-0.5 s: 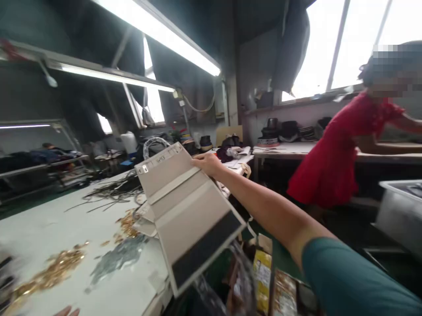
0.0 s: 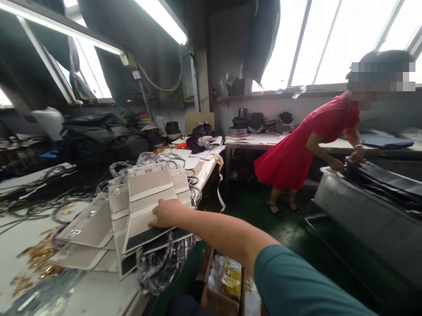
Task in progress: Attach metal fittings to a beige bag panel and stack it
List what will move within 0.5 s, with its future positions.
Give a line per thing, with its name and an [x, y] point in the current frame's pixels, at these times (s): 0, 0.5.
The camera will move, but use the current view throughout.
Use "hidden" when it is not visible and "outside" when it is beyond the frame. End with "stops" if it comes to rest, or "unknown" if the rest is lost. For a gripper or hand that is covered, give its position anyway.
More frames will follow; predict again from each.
beige bag panel with handles: [146, 224] [151, 213]

